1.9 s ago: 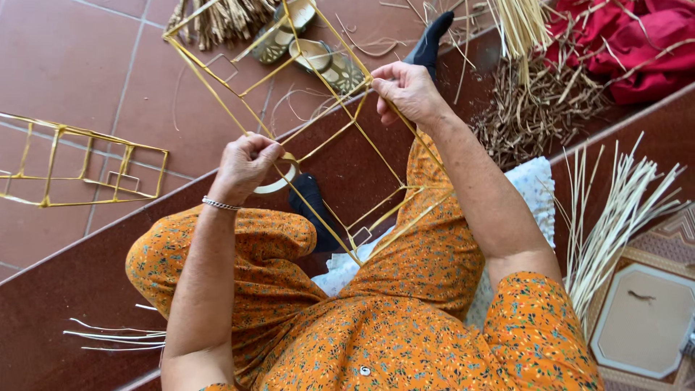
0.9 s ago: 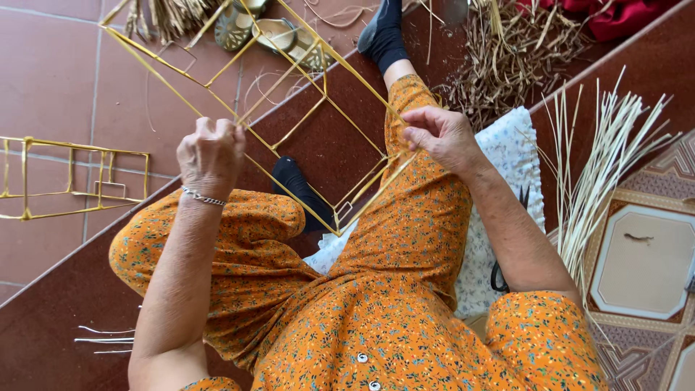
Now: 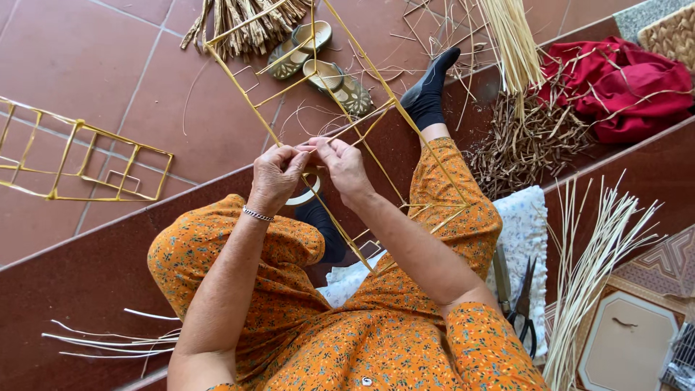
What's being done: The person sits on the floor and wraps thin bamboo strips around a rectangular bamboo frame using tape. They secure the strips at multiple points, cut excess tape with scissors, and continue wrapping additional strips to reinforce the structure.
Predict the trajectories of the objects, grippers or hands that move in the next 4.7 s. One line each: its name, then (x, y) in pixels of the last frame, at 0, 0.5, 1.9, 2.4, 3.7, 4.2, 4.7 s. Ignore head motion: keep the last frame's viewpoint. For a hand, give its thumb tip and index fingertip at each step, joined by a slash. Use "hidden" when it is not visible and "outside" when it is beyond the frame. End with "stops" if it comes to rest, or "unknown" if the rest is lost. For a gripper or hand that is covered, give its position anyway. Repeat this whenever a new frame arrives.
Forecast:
large yellow-taped rectangular frame: (331, 114) (325, 126) (335, 125) (336, 134) (333, 161) (342, 173) (349, 158)
roll of yellow tape: (301, 186) (302, 188) (310, 171) hidden (295, 197) (295, 213) (300, 204)
left hand: (307, 155)/(308, 153) (309, 155)/(304, 161) (310, 150)/(302, 156) (314, 156)/(306, 163) (294, 173)/(286, 178) (298, 177)/(286, 183) (301, 170)/(293, 177)
right hand: (321, 139)/(310, 140) (402, 109)/(406, 109) (382, 73)/(379, 69) (336, 15)/(333, 30) (394, 163)/(399, 137) (352, 301)/(357, 291) (415, 275)/(426, 259)

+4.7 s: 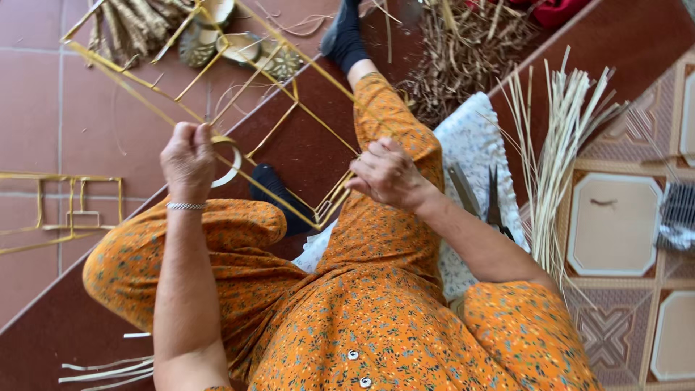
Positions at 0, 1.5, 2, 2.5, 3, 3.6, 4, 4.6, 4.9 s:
roll of yellow tape: (220, 162) (210, 171) hidden hidden hidden (224, 182) (212, 188) (215, 195) (212, 195)
black scissors: (495, 212) (493, 160) (289, 170) (259, 158) (260, 166) (422, 112) (510, 194) (488, 210) (492, 218)
left hand: (205, 126)/(203, 137) (192, 141)/(190, 141) (187, 144)/(187, 144) (188, 145)/(186, 145) (188, 152)/(190, 151) (205, 147)/(208, 149) (198, 142)/(200, 144) (200, 161)/(200, 161) (203, 156)/(203, 157)
right hand: (344, 186)/(355, 170) (486, 181)/(493, 163) (291, 163)/(280, 186) (241, 149)/(256, 174) (243, 174)/(256, 181) (417, 140)/(398, 116) (486, 198)/(511, 193) (476, 192)/(485, 184) (388, 154)/(384, 158)

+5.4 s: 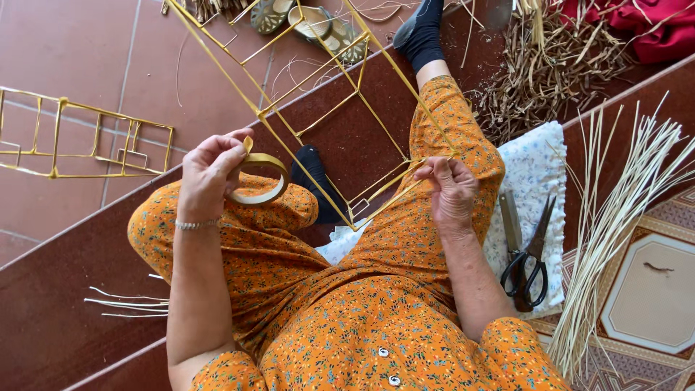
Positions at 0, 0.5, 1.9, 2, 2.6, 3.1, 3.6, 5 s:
large yellow-taped rectangular frame: (309, 92) (305, 89) (305, 89) (305, 89) (306, 67) (275, 90) (272, 107) (324, 55)
roll of yellow tape: (257, 179) (334, 227) (524, 187) (528, 186) (531, 176) stops
left hand: (241, 149)/(242, 151) (338, 204)/(341, 204) (449, 220)/(466, 207) (434, 206)/(445, 183) (397, 193)/(395, 196) (385, 205)/(385, 199) (338, 184)/(348, 190) (250, 103)/(249, 100)
right hand: (442, 164)/(432, 166) (385, 213)/(371, 202) (526, 206)/(521, 193) (525, 205)/(519, 200) (529, 186)/(528, 185) (419, 162)/(405, 162) (362, 185)/(362, 204) (417, 116)/(407, 115)

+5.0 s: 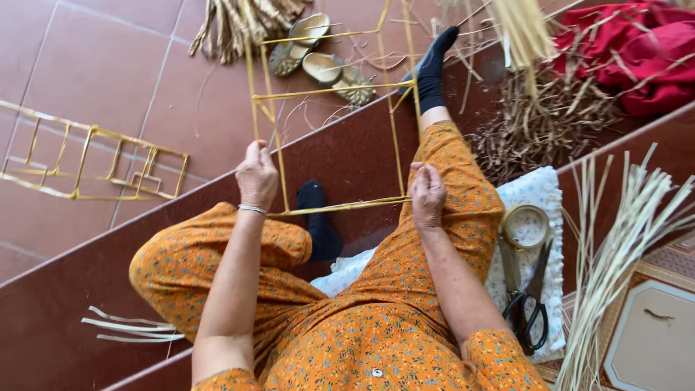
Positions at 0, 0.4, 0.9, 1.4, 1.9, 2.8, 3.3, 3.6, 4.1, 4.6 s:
large yellow-taped rectangular frame: (337, 103) (342, 100) (339, 99) (343, 106) (347, 112) (346, 110) (349, 113) (340, 109) (347, 102) (324, 104)
left hand: (263, 148)/(263, 144) (276, 190)/(283, 197) (247, 116)/(264, 129) (276, 110)/(275, 108) (285, 111)/(284, 116) (293, 120)/(287, 126) (285, 112)/(281, 108) (270, 141)/(263, 132) (356, 202)/(356, 198) (401, 199)/(398, 201)
right hand: (421, 169)/(412, 166) (428, 159)/(419, 158) (419, 160)/(412, 155) (426, 168)/(419, 164) (428, 175)/(422, 169) (430, 173)/(425, 167) (432, 173)/(425, 167) (427, 169)/(418, 162) (434, 158)/(418, 153) (427, 153)/(414, 148)

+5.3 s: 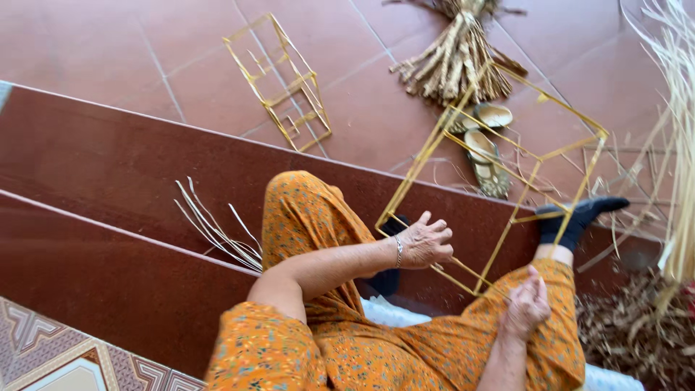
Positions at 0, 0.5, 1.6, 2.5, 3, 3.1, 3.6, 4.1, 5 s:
large yellow-taped rectangular frame: (494, 174) (497, 148) (274, 89) (328, 70) (429, 78) (433, 82) (386, 74) (266, 191) (239, 221)
narrow yellow-taped rectangular frame: (278, 83) (278, 83) (278, 83) (278, 83) (277, 109) (274, 114) (206, 100) (115, 169) (122, 215)
left hand: (444, 260)/(440, 252) (445, 244)/(443, 244) (292, 154)/(298, 150) (328, 174)/(328, 159) (267, 132)/(260, 141) (274, 132)/(273, 143) (169, 99)/(173, 107) (83, 206)/(76, 224) (186, 305)/(170, 298)
right hand: (533, 274)/(527, 266) (544, 250)/(530, 244) (440, 189)/(432, 185) (428, 133)/(412, 127) (561, 154)/(539, 156) (573, 158)/(549, 162) (523, 137)/(504, 149) (379, 173)/(371, 182) (360, 187)/(353, 190)

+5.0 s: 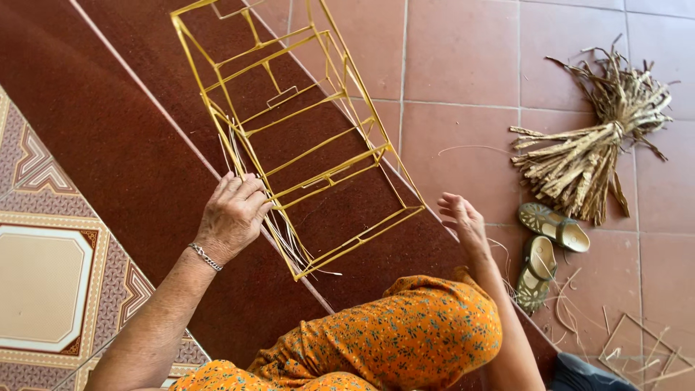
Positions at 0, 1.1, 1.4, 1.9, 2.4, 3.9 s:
narrow yellow-taped rectangular frame: (271, 92) (359, 103) stops
thick bundle of pale bamboo strips: outside outside outside outside outside (509, 123)
left hand: (274, 205)/(265, 189) (350, 170)/(373, 161) (366, 172)/(379, 159) (547, 271)/(550, 256) (661, 338)/(637, 312) (615, 140)/(603, 132)
right hand: (459, 198)/(446, 195) (530, 320)/(520, 318) (602, 365)/(612, 374) outside outside (542, 281)/(536, 270)

